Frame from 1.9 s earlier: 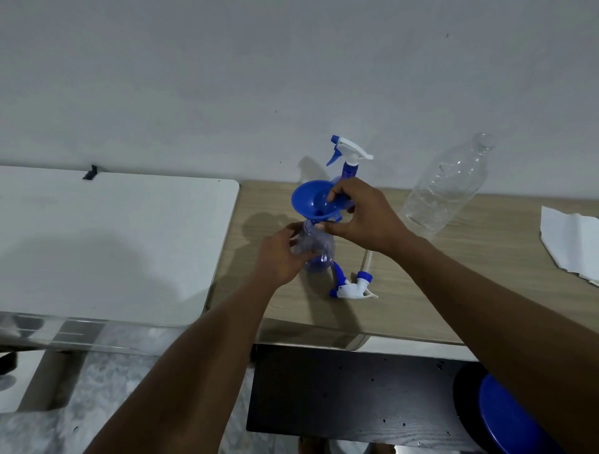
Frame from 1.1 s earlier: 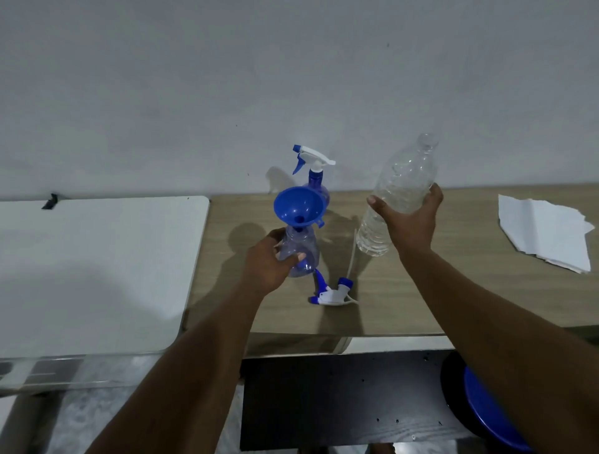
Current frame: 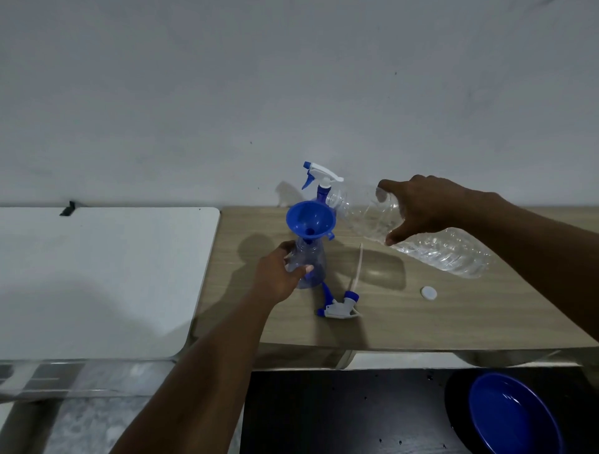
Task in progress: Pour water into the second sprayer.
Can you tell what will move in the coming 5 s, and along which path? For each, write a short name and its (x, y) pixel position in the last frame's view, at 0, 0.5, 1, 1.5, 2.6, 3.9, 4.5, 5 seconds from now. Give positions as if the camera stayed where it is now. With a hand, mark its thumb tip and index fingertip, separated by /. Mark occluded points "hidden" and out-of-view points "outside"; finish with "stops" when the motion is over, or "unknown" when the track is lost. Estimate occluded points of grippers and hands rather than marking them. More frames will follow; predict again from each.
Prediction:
large clear plastic water bottle: (412, 230) (409, 232) (413, 228) (412, 224) (414, 222) (393, 215) stops
right hand: (382, 244)/(381, 199) (381, 244)/(375, 198) (384, 241)/(374, 192) (385, 240)/(375, 190) (389, 236)/(377, 185) (372, 224)/(411, 197) (373, 243)/(409, 218) (293, 235)/(295, 193)

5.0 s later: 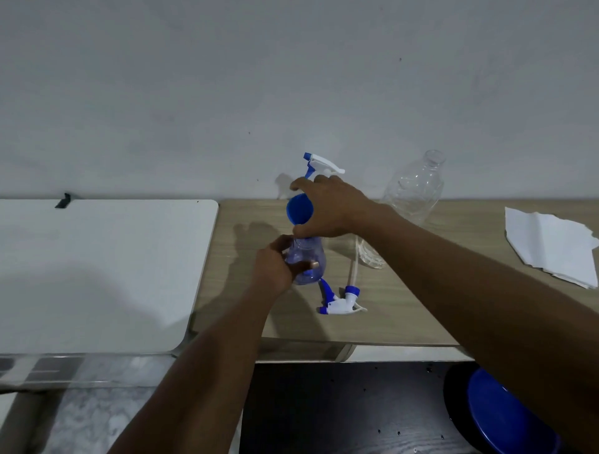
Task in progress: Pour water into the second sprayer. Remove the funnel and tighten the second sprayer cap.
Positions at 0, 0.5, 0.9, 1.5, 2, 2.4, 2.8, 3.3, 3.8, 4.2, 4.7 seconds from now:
tall translucent blue spray bottle: (307, 258) (290, 256) (289, 256) (293, 262) (295, 263) (294, 263) (296, 264) (295, 269) (297, 269) stops
white and blue trigger spray head: (340, 304) (340, 304) (340, 304) (339, 284) (320, 144) (282, 152) (278, 217) (276, 220) (281, 219) stops
blue plastic funnel: (300, 209) (321, 230) (324, 246) stops
left hand: (316, 264)/(301, 243) (302, 265)/(284, 244) (301, 267)/(284, 244) (303, 270)/(286, 249) (307, 271)/(287, 249) (306, 273)/(287, 248) (304, 272)/(282, 246) (303, 272)/(283, 250) (305, 273)/(287, 250) stops
right hand: (294, 229)/(295, 185) (312, 242)/(333, 227) (324, 263)/(333, 248) (336, 293)/(342, 277) (322, 125)/(334, 151) (281, 137)/(298, 160) (279, 212)/(288, 225) (281, 243)/(284, 216) (283, 242)/(290, 213) (291, 240)/(293, 217) (291, 242)/(293, 217)

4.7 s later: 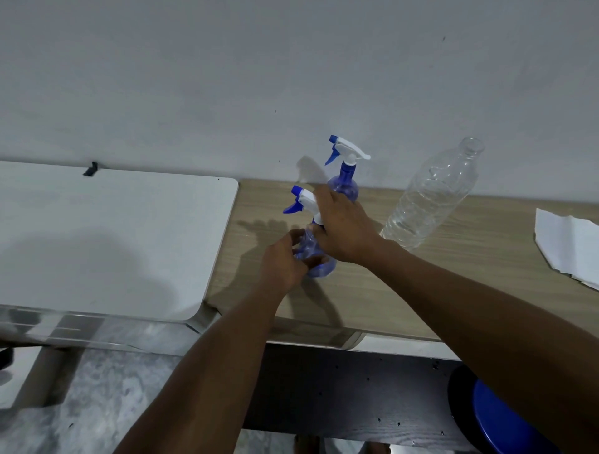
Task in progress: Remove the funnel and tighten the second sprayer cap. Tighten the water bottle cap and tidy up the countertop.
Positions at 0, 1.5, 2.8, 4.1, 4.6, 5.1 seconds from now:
tall translucent blue spray bottle: (316, 255) (419, 329) (303, 178) stops
white and blue trigger spray head: (306, 200) (365, 254) (295, 134) (303, 130) stops
large clear plastic water bottle: (432, 195) (432, 195) (432, 195) (454, 193) (469, 199) (480, 202)
small white bottle cap: (447, 283) (447, 283) (447, 283) hidden (453, 276) (477, 225)
left hand: (325, 258)/(308, 233) (258, 265)/(259, 256) (271, 196)/(272, 190) (404, 259)/(388, 217) (441, 246)/(411, 222) (458, 230)/(418, 199)
right hand: (310, 224)/(315, 199) (354, 264)/(362, 279) (304, 140)/(305, 135) (429, 239)/(427, 242) (447, 281)/(443, 262) (471, 225)/(471, 225)

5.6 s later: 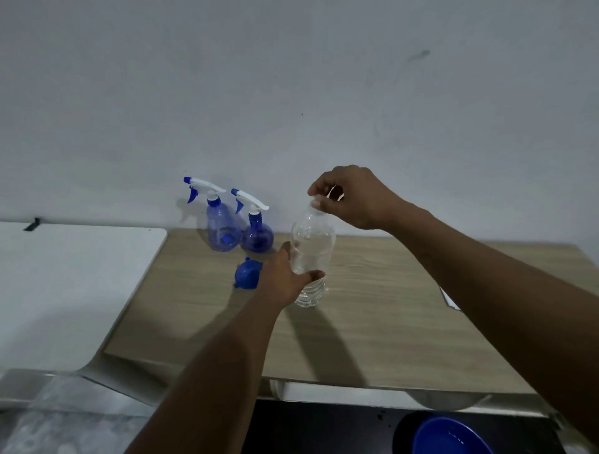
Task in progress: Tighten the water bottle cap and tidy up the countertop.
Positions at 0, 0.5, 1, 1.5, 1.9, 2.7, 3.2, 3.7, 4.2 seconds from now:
blue plastic funnel: (248, 274) (248, 274) (248, 274) (248, 274) (264, 265) (293, 247) (306, 246) (306, 244) (301, 245)
large clear plastic water bottle: (313, 251) (313, 252) (314, 254) (314, 255) (307, 248) (336, 207) (347, 206) stops
small white bottle cap: (319, 197) (318, 198) (317, 201) (317, 203) (313, 197) (343, 150) (359, 158) stops
left hand: (327, 273)/(303, 251) (324, 273)/(303, 249) (325, 275)/(303, 251) (325, 276)/(302, 251) (291, 281)/(269, 241) (284, 238)/(285, 236) (296, 236)/(298, 230) (303, 236)/(298, 218) (312, 241)/(308, 228)
right hand: (314, 200)/(313, 194) (310, 210)/(312, 196) (295, 195)/(330, 202) (294, 205)/(324, 196) (292, 198)/(314, 192) (323, 153)/(341, 151) (342, 159)/(357, 159) (352, 173)/(375, 165) (340, 236)/(348, 216)

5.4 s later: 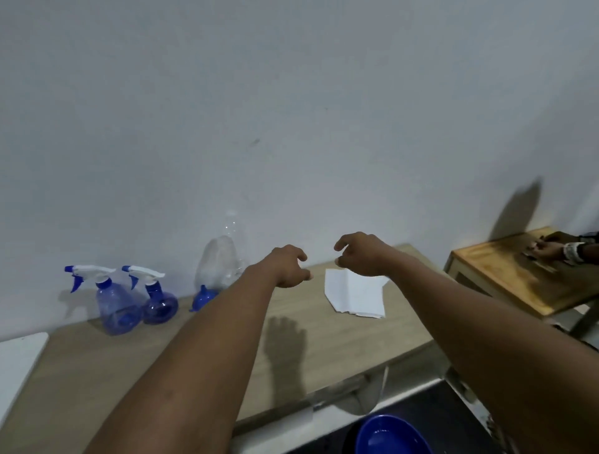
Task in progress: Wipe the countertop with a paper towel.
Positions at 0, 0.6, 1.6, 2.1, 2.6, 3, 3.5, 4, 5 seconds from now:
white paper towel sheet: (350, 292) (350, 292) (350, 292) (354, 281) (353, 277) (341, 280) (315, 297) (263, 321) (184, 361)
left hand: (312, 275)/(304, 258) (341, 307)/(332, 297) (341, 299)/(331, 288) (342, 281)/(343, 274) (333, 277)/(336, 271) (320, 276)/(321, 271) (304, 277)/(309, 264) (250, 290)/(254, 273) (142, 358)/(150, 343)
right hand: (336, 260)/(336, 250) (385, 292)/(384, 286) (376, 298)/(374, 287) (366, 302)/(367, 284) (377, 299)/(372, 292) (372, 307)/(373, 297) (350, 274)/(351, 268) (292, 298)/(284, 297) (203, 341)/(202, 324)

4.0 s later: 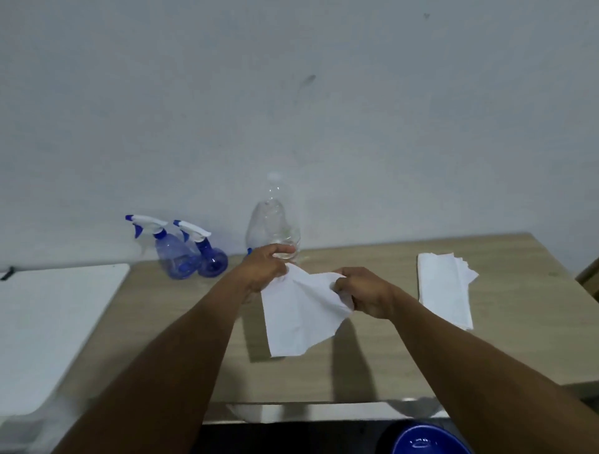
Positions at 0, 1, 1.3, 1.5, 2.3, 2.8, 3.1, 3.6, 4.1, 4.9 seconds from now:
white paper towel sheet: (299, 309) (218, 328) (213, 319) (203, 322) (152, 285) (170, 307) (167, 306) (167, 292) (179, 298) (259, 294)
left hand: (288, 272)/(296, 253) (180, 316)/(190, 302) (174, 308)/(176, 309) (169, 313)/(176, 307) (116, 286)/(119, 280) (127, 334)/(138, 317) (118, 333)/(124, 314) (111, 335)/(118, 312) (132, 328)/(143, 310) (194, 333)/(205, 318)
right hand: (336, 292)/(327, 287) (234, 316)/(236, 297) (232, 295)/(223, 291) (215, 295)/(204, 295) (172, 276)/(174, 272) (185, 324)/(190, 316) (143, 328)/(147, 309) (135, 308)/(145, 294) (177, 304)/(178, 289) (242, 305)/(254, 287)

